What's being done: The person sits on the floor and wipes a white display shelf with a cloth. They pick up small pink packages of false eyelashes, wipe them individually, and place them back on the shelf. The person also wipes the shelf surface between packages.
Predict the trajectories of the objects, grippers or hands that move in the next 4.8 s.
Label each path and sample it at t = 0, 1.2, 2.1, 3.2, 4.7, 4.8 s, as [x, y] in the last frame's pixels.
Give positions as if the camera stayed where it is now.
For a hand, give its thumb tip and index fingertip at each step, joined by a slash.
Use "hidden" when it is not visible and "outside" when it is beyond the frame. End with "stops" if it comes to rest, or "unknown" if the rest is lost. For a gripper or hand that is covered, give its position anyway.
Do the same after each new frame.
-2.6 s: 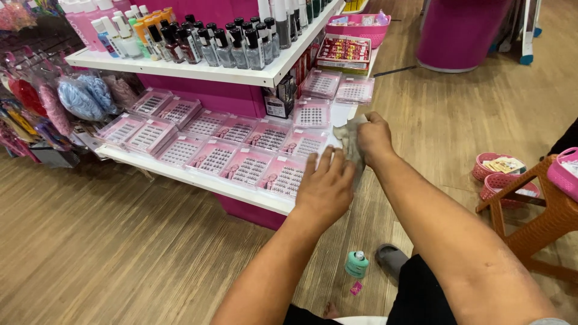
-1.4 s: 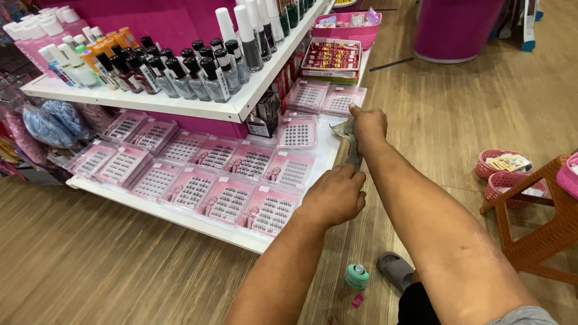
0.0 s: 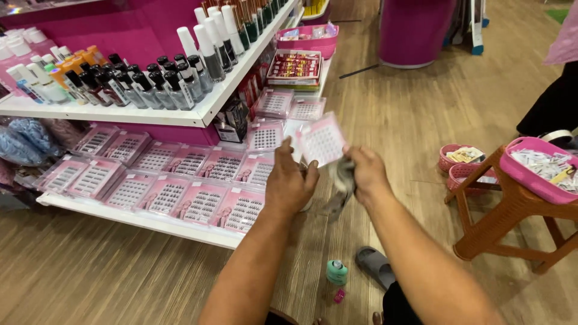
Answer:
grey cleaning cloth: [341, 185] [328, 181] [300, 182] [334, 182] [327, 157] [337, 156]
pale pink eyelash package with small clusters: [322, 140] [310, 198] [315, 184] [309, 173] [300, 180] [307, 188]
left hand: [313, 163]/[289, 137] [307, 188]/[312, 183] [303, 178]/[303, 172] [289, 174]/[296, 156] [302, 192]/[302, 164] [301, 190]/[300, 163]
right hand: [344, 147]/[344, 153] [394, 143]/[350, 155] [331, 226]/[321, 210] [288, 227]/[291, 211] [314, 189]/[302, 180] [319, 182]/[311, 173]

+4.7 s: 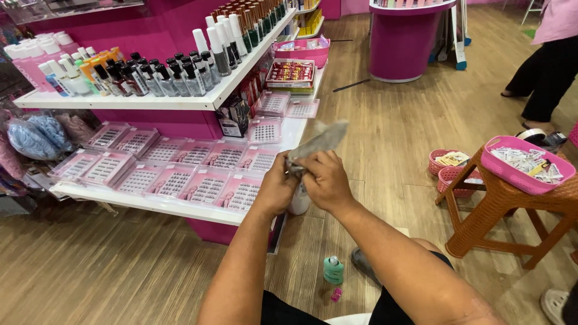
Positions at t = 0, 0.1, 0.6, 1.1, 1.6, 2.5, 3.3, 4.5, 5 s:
grey cleaning cloth: [318, 144] [327, 143] [326, 153] [334, 155] [341, 149] [335, 150] [348, 156] [340, 175] [356, 151]
pale pink eyelash package with small clusters: [294, 166] [301, 174] [304, 168] [309, 172] [317, 173] [310, 178] [318, 167] [316, 167] [324, 170]
left hand: [296, 176]/[296, 152] [295, 175]/[294, 151] [291, 174]/[292, 151] [295, 177]/[297, 155] [310, 179]/[306, 161] [309, 180]/[312, 168] [310, 178]/[304, 167] [318, 177]/[307, 168] [321, 181]/[312, 180]
right hand: [306, 172]/[296, 164] [312, 167]/[304, 159] [320, 166]/[322, 151] [326, 168]/[329, 153] [328, 162]/[334, 154] [318, 171]/[316, 164] [336, 165]/[339, 155] [333, 176]/[336, 172] [347, 157]/[350, 154]

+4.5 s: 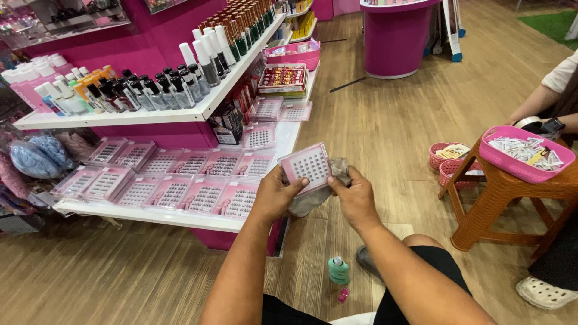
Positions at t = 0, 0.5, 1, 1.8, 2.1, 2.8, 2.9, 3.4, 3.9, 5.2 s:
grey cleaning cloth: [332, 175] [346, 151] [337, 167] [339, 172] [333, 181] [331, 185] [326, 185] [307, 160] [296, 156] [303, 165]
pale pink eyelash package with small clusters: [308, 169] [316, 172] [308, 166] [308, 168] [311, 176] [316, 156] [316, 152] [304, 138] [292, 135] [285, 122]
left hand: [311, 179]/[300, 170] [314, 183]/[305, 183] [309, 177]/[303, 172] [301, 183]/[296, 172] [303, 186]/[299, 176] [306, 182]/[303, 168] [307, 180]/[304, 167] [307, 173]/[306, 165] [305, 173]/[305, 167] [298, 174]/[295, 161]
right hand: [325, 177]/[328, 173] [338, 158]/[340, 154] [326, 168]/[327, 182] [327, 158]/[338, 164] [321, 172]/[323, 160] [331, 155]/[339, 140] [329, 153]/[336, 142] [311, 139]/[321, 140] [296, 139]/[304, 145] [295, 166]/[305, 146]

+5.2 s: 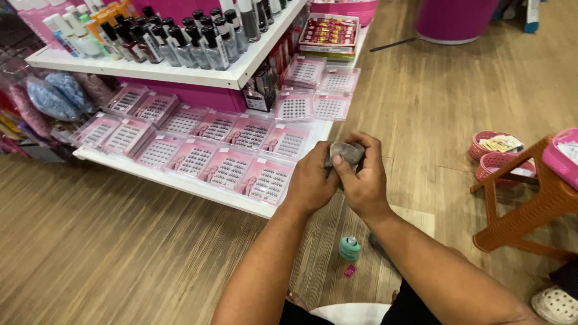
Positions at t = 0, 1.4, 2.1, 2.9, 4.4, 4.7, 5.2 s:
grey cleaning cloth: [345, 155] [331, 112] [317, 118] [307, 122] [290, 125] [293, 124] [295, 128]
left hand: [336, 164]/[336, 149] [269, 193]/[261, 179] [254, 192]/[253, 181] [241, 180]/[245, 173] [231, 162]/[237, 156] [226, 161]/[232, 157] [202, 172]/[198, 167]
right hand: [336, 157]/[352, 134] [327, 115]/[323, 110] [312, 129]/[315, 123] [306, 133]/[310, 134] [292, 135]/[296, 137] [295, 136]/[302, 136] [296, 138]/[301, 137]

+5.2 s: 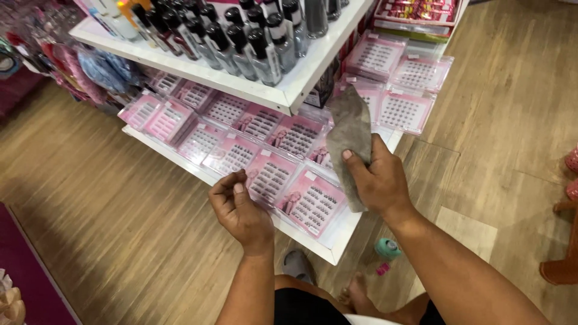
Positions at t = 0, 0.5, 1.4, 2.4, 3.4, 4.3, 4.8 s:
grey cleaning cloth: [350, 140] [359, 137] [368, 137] [354, 141] [358, 142] [381, 130] [372, 132]
pink eyelash package with thick lashes: [312, 204] [315, 202] [323, 209] [277, 186] [281, 193] [284, 179] [291, 182]
left hand: [237, 184]/[234, 177] [286, 212]/[285, 205] [341, 244]/[315, 227] [296, 216]/[269, 204] [293, 221]/[269, 188] [303, 195]/[262, 147] [314, 200]/[269, 148]
right hand: [350, 153]/[355, 151] [363, 142]/[355, 140] [383, 130]/[359, 136] [367, 136]/[354, 157] [370, 135]/[351, 144] [382, 126]/[374, 140] [374, 124]/[367, 134]

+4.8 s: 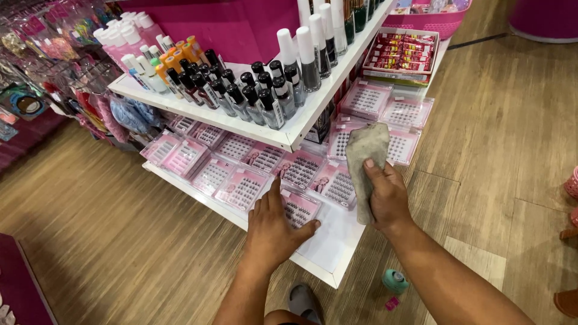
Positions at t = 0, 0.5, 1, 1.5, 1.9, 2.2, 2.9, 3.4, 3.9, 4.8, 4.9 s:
pink eyelash package with model photo: [242, 189] [242, 189] [249, 189] [255, 192] [256, 192] [257, 194] [252, 195] stops
left hand: [318, 227]/[276, 181] [270, 202]/[248, 189] [255, 204]/[244, 187] [252, 171]/[243, 165] [254, 175]/[250, 172] [255, 174]/[250, 172] [207, 187]/[207, 185] [204, 194]/[193, 194] [217, 186]/[198, 186] [209, 186]/[195, 181] [211, 187]/[196, 180]
right hand: [367, 158]/[361, 166] [364, 160]/[359, 166] [362, 162]/[354, 166] [362, 164]/[356, 168] [360, 165]/[356, 171] [359, 165]/[356, 172] [359, 166]/[355, 171] [360, 165]/[355, 169] [360, 166]/[356, 171] [357, 168]/[352, 176] [357, 168]/[353, 176]

